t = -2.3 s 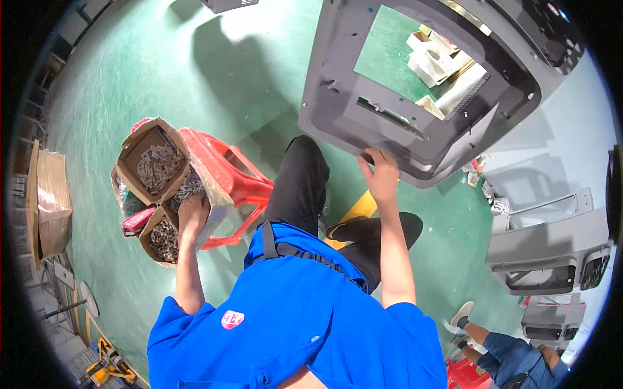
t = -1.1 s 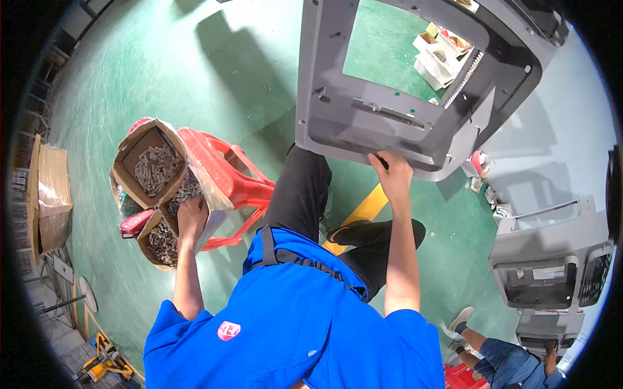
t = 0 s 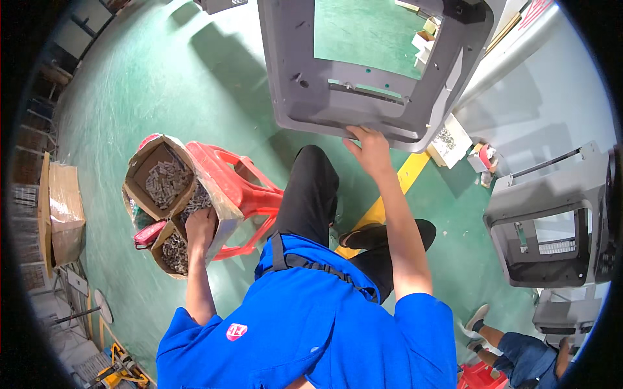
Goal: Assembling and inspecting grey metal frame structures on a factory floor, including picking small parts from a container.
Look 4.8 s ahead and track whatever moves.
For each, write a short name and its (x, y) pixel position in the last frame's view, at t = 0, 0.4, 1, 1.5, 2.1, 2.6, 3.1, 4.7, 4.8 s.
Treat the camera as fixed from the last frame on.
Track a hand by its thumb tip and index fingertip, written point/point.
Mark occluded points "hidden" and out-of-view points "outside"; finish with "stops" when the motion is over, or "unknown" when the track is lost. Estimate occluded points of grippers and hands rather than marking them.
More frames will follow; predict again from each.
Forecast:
grey metal frame housing: (370, 44) (365, 37) (345, 30) (327, 17) outside stops
handful of small grey parts: hidden hidden (189, 218) (189, 218) (290, 219) (321, 242) (321, 231) (313, 218) (317, 216)
left hand: (212, 209)/(211, 215) (199, 203)/(197, 210) (178, 210)/(180, 213) (179, 205)/(181, 209) (291, 195)/(290, 213) (329, 221)/(319, 245) (330, 216)/(329, 224) (324, 204)/(332, 207) (328, 201)/(338, 203)
right hand: (347, 141)/(352, 129) (337, 137)/(344, 119) (339, 135)/(342, 113) (338, 132)/(336, 105) (308, 214)/(309, 205) (335, 243)/(338, 235) (382, 225)/(382, 226) (370, 145)/(372, 142) (349, 175)/(353, 172)

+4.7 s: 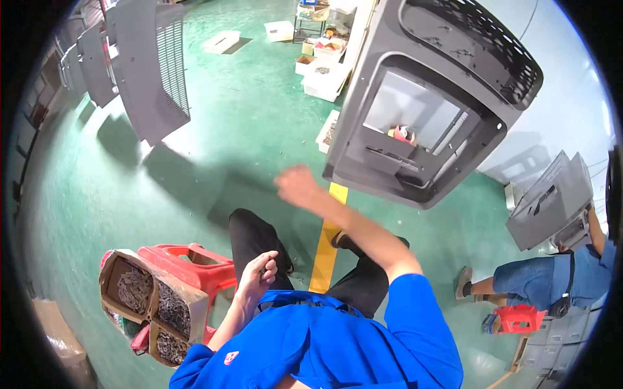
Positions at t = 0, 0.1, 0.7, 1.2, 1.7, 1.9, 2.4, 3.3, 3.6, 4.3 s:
grey metal frame housing: (428, 102) (428, 102) (428, 102) (428, 102) (406, 118) (393, 114) (374, 115) (363, 112) (360, 105) (335, 113)
handful of small grey parts: (264, 270) (266, 267) (291, 270) hidden hidden hidden hidden hidden hidden hidden
left hand: (267, 255)/(275, 254) (269, 251)/(278, 249) (300, 249)/(312, 244) (319, 263)/(324, 264) (312, 266)/(319, 260) (307, 266)/(314, 262) (309, 266)/(318, 264) stops
right hand: (283, 187)/(284, 183) (274, 222)/(277, 217) (300, 262)/(298, 255) (311, 264)/(308, 263) (353, 192)/(356, 190) (344, 193)/(348, 192) (341, 198)/(344, 197) (374, 192)/(376, 193) (379, 183)/(381, 187) (352, 196)/(356, 196)

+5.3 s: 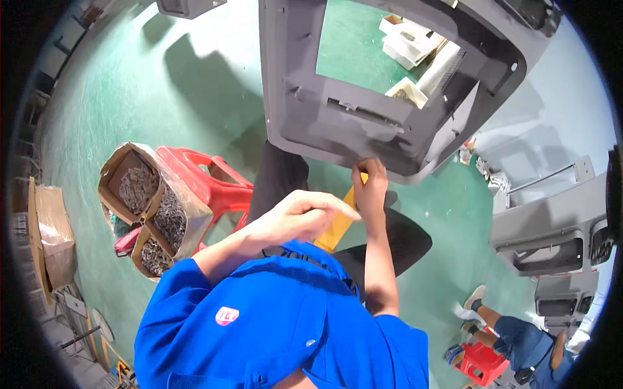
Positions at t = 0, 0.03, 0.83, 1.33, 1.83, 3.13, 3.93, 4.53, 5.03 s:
grey metal frame housing: (394, 58) (389, 54) (320, 34) (318, 41) (298, 19) outside outside outside outside
left hand: (327, 219)/(347, 221) (327, 222)/(349, 227) (242, 363)/(273, 370) (280, 276)/(314, 298) (321, 200)/(328, 178) (280, 126)/(288, 99) (282, 75)/(286, 55) (254, 71)/(262, 56) (326, 172)/(332, 174)
right hand: (355, 169)/(359, 168) (354, 168)/(358, 167) (339, 183)/(343, 181) (349, 192)/(354, 191) (345, 183)/(349, 181) (297, 119)/(298, 113) (296, 70)/(297, 68) (340, 197)/(339, 199) (389, 239)/(389, 239)

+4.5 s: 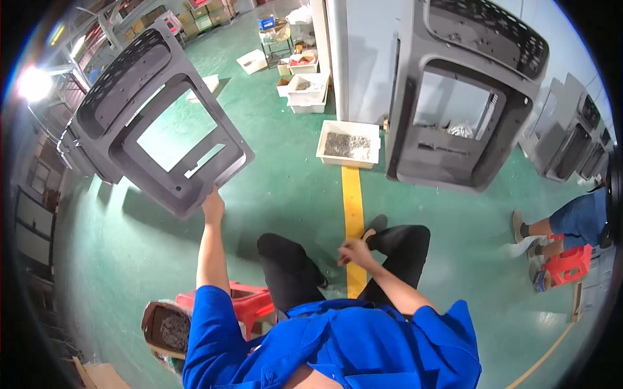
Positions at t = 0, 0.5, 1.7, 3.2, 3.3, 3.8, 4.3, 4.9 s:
grey metal frame housing: (161, 122) (156, 142) stops
grey metal frame housing: (462, 97) (462, 97) (462, 97) (392, 83) (390, 83) (388, 93) (379, 93) (345, 104)
handful of small grey parts: hidden hidden (329, 252) (338, 289) (340, 288) (339, 289) hidden hidden
left hand: (217, 196)/(215, 181) (317, 238)/(322, 236) (334, 235)/(335, 242) (343, 281)/(348, 286) (342, 279)/(348, 285) (345, 275)/(345, 283) (352, 279)/(361, 279) (339, 241)/(348, 225)
right hand: (342, 249)/(342, 251) (401, 250)/(401, 251) (427, 216)/(427, 215) (389, 200)/(390, 201) (391, 202)/(391, 202) (404, 207)/(406, 209) (411, 205)/(413, 204) (391, 213)/(393, 213)

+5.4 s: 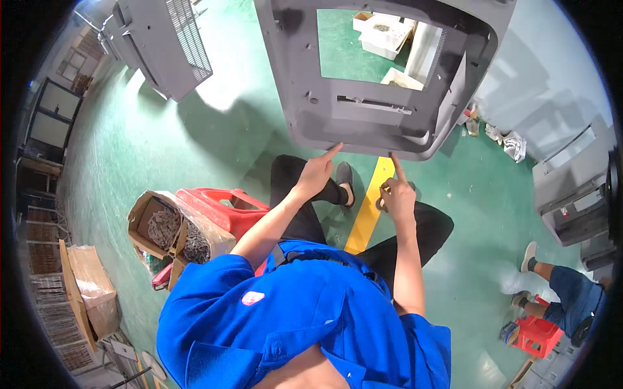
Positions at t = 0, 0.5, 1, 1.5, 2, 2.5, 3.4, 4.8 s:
grey metal frame housing: (380, 53) (390, 59) (393, 71) (377, 63) (340, 53) (313, 52) (304, 42) (240, 16)
left hand: (330, 162)/(341, 143) (353, 139)/(358, 134) (381, 146)/(392, 144) (370, 139)/(375, 136) (357, 129)/(357, 127) (312, 151)/(318, 141) (330, 175)/(333, 148) (272, 137)/(277, 125)
right hand: (386, 190)/(388, 190) (383, 196)/(385, 196) (372, 200)/(376, 204) (363, 193)/(362, 193) (353, 189)/(353, 188) (356, 160)/(357, 159) (353, 122)/(359, 126) (360, 186)/(358, 183)

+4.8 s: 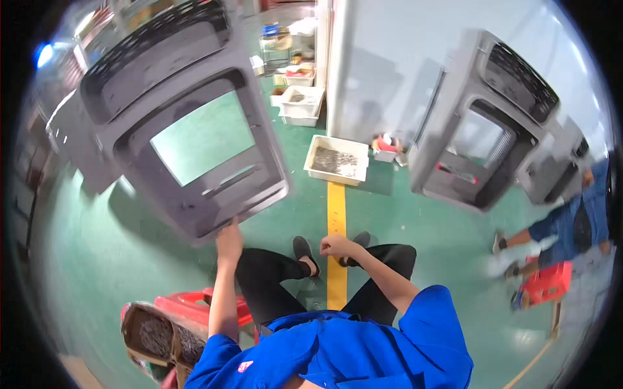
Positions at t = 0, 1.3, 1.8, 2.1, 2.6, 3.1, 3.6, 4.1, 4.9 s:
grey metal frame housing: (185, 122) (212, 123) stops
grey metal frame housing with red plugs: (482, 126) (482, 126) (482, 126) (482, 126) (482, 126) (424, 119) (417, 116) (405, 97) (396, 102)
handful of small grey parts: hidden (282, 264) (262, 280) (252, 285) (253, 283) (254, 286) (261, 289) stops
left hand: (232, 231)/(232, 219) (276, 250)/(276, 250) (261, 266)/(259, 278) (249, 270)/(252, 278) (252, 269)/(255, 279) (251, 272)/(256, 279) (258, 276)/(262, 283) (261, 277)/(266, 281) (263, 276)/(268, 279)
right hand: (322, 253)/(320, 250) (357, 270)/(357, 274) (380, 261)/(377, 258) (385, 255)/(383, 254) (501, 176)/(502, 173) (493, 152)/(495, 151) (487, 146)/(489, 146) (479, 140)/(480, 139) (350, 135)/(354, 128)

